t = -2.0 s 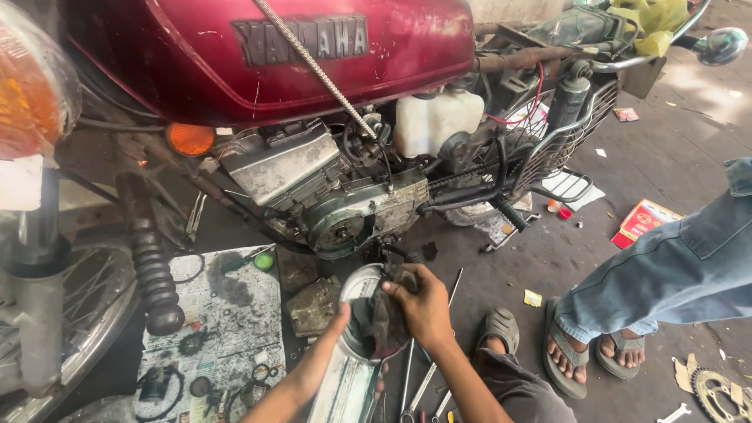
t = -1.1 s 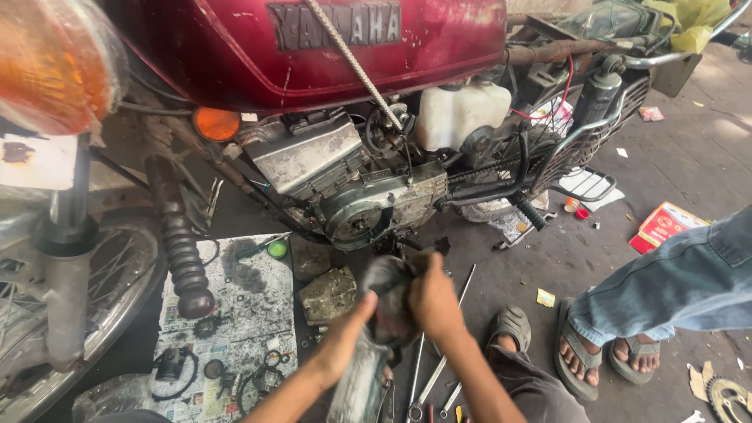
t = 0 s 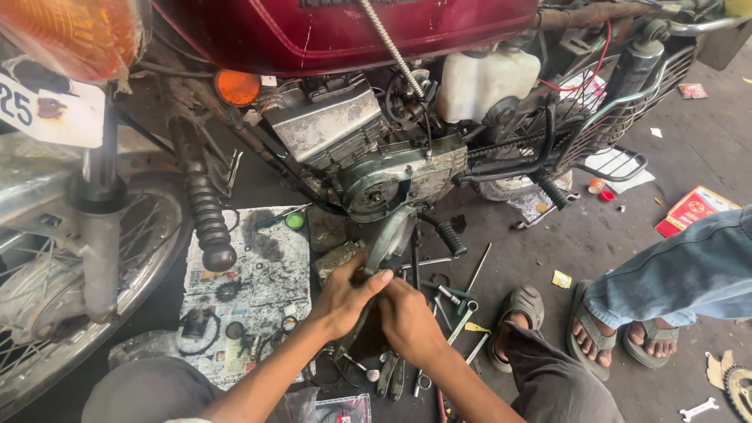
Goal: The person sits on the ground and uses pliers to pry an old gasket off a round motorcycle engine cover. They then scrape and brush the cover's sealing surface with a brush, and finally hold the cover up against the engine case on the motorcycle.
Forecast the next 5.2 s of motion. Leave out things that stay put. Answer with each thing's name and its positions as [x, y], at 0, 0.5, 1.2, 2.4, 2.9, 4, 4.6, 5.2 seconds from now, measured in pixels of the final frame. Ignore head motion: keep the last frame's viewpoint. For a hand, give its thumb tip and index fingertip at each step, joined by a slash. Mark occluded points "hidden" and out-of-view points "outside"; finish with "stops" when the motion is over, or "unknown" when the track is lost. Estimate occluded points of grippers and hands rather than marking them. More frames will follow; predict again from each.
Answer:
round silver engine cover: [385, 253] [381, 252] [365, 246] [440, 265] [374, 266] hidden [378, 299] [363, 325]
dark dirty rag: [371, 329] [389, 303] [565, 202] [472, 299] [427, 312] [418, 249] [407, 210] [405, 277]
left hand: [386, 277]/[384, 255] [380, 270]/[376, 255] [370, 253]/[365, 252] [409, 285]/[425, 214] [333, 216]/[369, 201] unknown
right hand: [388, 299]/[381, 282] [393, 304]/[383, 279] [574, 263]/[590, 229] [487, 230]/[491, 233] [468, 265]/[450, 274] [413, 234]/[405, 228] [415, 234]/[406, 211] [389, 280]/[395, 229]

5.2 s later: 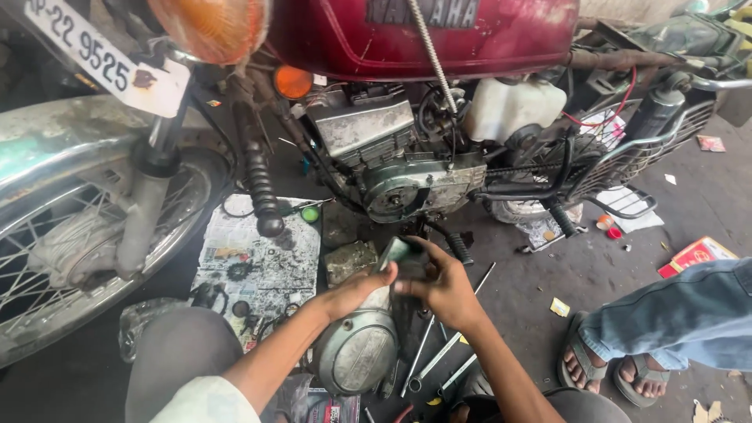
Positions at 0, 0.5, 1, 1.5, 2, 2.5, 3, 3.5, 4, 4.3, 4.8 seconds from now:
round silver engine cover: [364, 329] [373, 277] [378, 230] [371, 270] [400, 256] [427, 250] [436, 246] [435, 242] [433, 245] [432, 249] [426, 259]
dark dirty rag: [411, 288] [440, 247] [411, 244] [500, 227] hidden hidden hidden hidden hidden hidden hidden
left hand: [391, 265]/[405, 286] [354, 218]/[391, 228] [371, 216]/[397, 215] [320, 205]/[372, 216] [365, 179]/[394, 209] [395, 183]/[432, 209] [396, 182]/[436, 203] [398, 180]/[438, 201] [397, 184]/[435, 206] [396, 184]/[434, 208] [392, 187]/[429, 209]
right hand: [396, 289]/[407, 241] [482, 229]/[459, 238] [399, 248]/[408, 226] [518, 239]/[502, 244] [492, 131]/[491, 133] [468, 135]/[471, 133] [488, 149]/[490, 153] [480, 141]/[485, 144] [471, 137]/[483, 122] [477, 137]/[487, 127] [476, 143]/[479, 111]

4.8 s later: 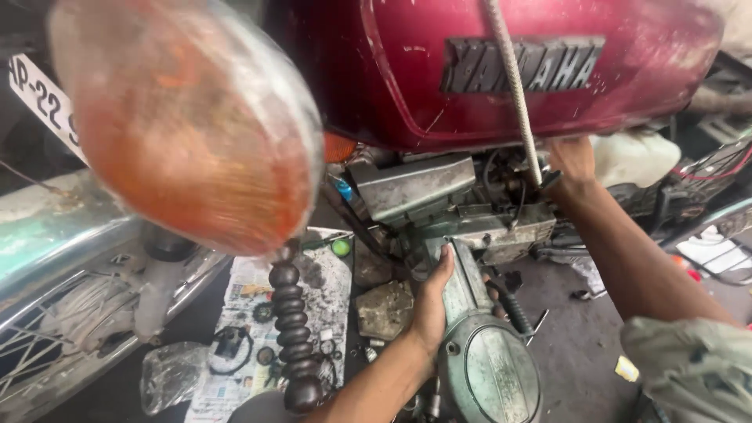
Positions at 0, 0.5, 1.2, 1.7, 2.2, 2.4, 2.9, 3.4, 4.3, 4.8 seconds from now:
round silver engine cover: [482, 338] [436, 292] [432, 307] [466, 327] [464, 318] [457, 315] [433, 304] [460, 327] [467, 321] [479, 327]
grey rubber fuel hose: hidden hidden hidden hidden hidden hidden hidden hidden [559, 230] [543, 230]
left hand: [441, 243]/[485, 271] [430, 224]/[454, 237] [420, 237]/[452, 253] [462, 251]/[489, 267] [446, 242]/[484, 258] [437, 237]/[478, 252] [402, 228]/[450, 242] [411, 228]/[486, 258] [460, 249]/[486, 279] [468, 251]/[507, 271]
right hand: [530, 173]/[537, 137] [567, 186]/[570, 189] [558, 298]/[551, 293] [553, 244]/[549, 240] [518, 182]/[535, 150] [512, 180]/[525, 165] [527, 147]/[530, 147] [533, 162]/[545, 159] [522, 279]/[519, 264] [533, 294]/[515, 285]

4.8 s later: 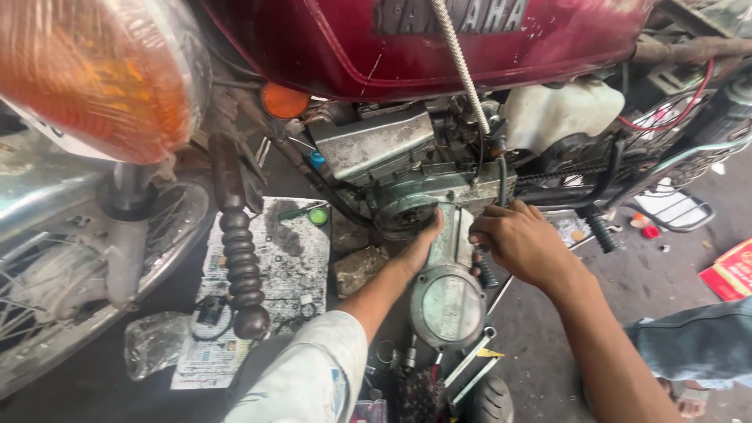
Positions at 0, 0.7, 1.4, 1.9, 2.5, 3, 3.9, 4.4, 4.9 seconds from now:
round silver engine cover: [448, 282] [454, 305] [454, 308] [449, 274] [445, 229] [445, 231] [445, 226] [455, 240] [444, 231]
grey rubber fuel hose: [503, 182] [510, 181] [511, 177] [507, 178] [500, 176] [490, 177] [488, 181] [501, 177] [510, 179]
left hand: [436, 209]/[475, 228] [448, 224]/[487, 254] [446, 226]/[485, 252] [433, 202]/[471, 218] [420, 168]/[463, 180] [427, 172]/[463, 183] [439, 170]/[460, 187] [445, 179]/[476, 190] [428, 166]/[470, 181]
right hand: [493, 245]/[477, 237] [479, 235]/[483, 226] [477, 231]/[481, 224] [486, 235]/[490, 227] [476, 234]/[474, 226] [465, 234]/[464, 225] [465, 237]/[463, 228] [471, 233]/[469, 225] [479, 233]/[478, 226]

